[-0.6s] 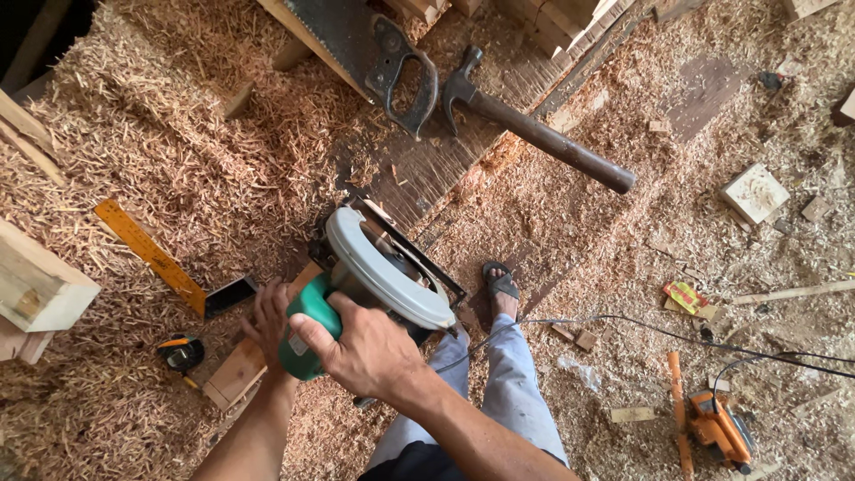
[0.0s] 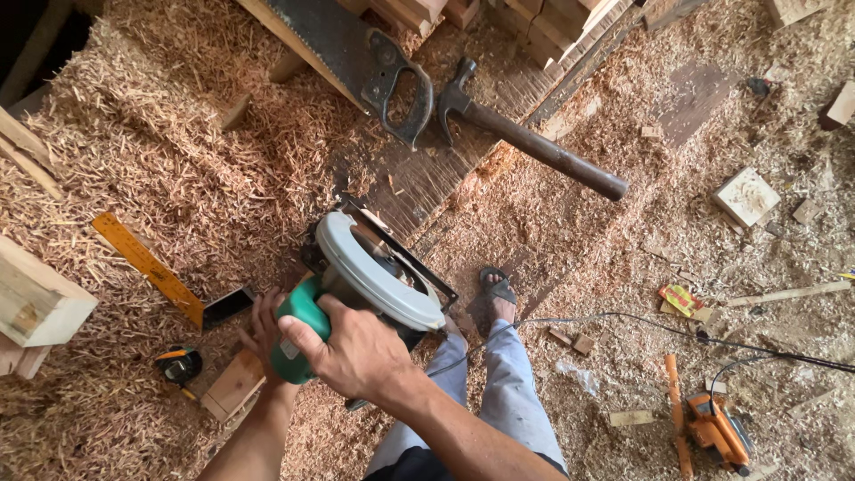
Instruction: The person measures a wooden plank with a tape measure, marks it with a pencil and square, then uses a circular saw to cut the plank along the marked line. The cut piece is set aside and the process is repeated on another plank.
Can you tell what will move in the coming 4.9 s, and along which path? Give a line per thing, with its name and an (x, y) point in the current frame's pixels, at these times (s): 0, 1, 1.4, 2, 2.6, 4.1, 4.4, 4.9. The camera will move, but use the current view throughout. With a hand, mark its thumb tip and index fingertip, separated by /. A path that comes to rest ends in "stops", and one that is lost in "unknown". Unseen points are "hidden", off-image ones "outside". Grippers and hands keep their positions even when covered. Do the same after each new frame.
green and grey circular saw: (353, 289) (341, 274) (337, 269) (330, 265) (327, 262) stops
pale wooden plank with pencil marks: (246, 371) (244, 376) (243, 376) (243, 376) (244, 377) (256, 371) (266, 359) (282, 341)
left hand: (310, 317)/(285, 295) (319, 324)/(283, 299) (322, 324)/(285, 302) (320, 317)/(277, 293) (331, 319)/(276, 291) (336, 320)/(277, 287) (338, 311)/(313, 287) (351, 301)/(312, 267)
right hand: (285, 321)/(319, 327) (265, 307)/(305, 312) (258, 297)/(300, 308) (255, 292)/(293, 312) (252, 287)/(289, 306) (253, 279)/(289, 296) (288, 299)/(306, 264) (312, 274)/(321, 265)

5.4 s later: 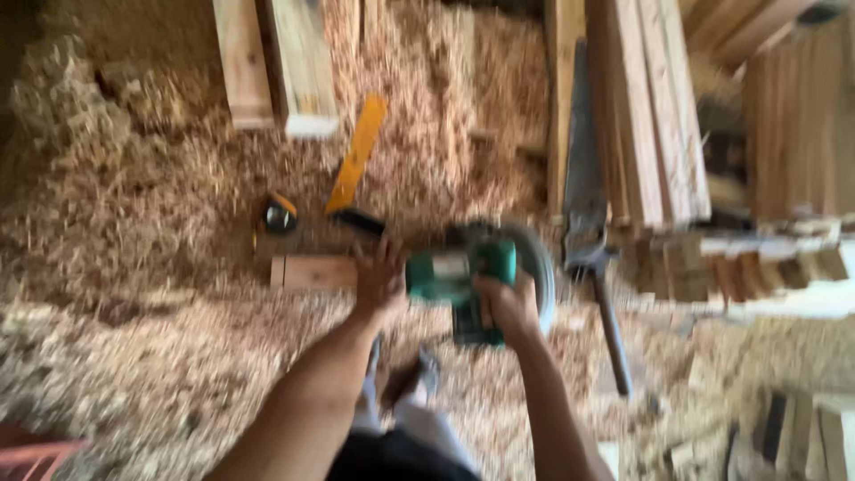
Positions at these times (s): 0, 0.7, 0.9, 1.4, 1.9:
green and grey circular saw: (485, 274) (562, 265) (541, 220) (459, 209) (454, 220)
pale wooden plank with pencil marks: (341, 273) (380, 283) (353, 297) (322, 311) (343, 292)
left hand: (409, 280)/(404, 247) (402, 303)/(395, 257) (380, 300)/(346, 257) (339, 299)/(319, 285) (370, 310)/(315, 266)
right hand: (475, 277)/(477, 283) (558, 266)/(560, 264) (535, 221)/(537, 217) (445, 214)/(454, 207) (437, 231)/(442, 224)

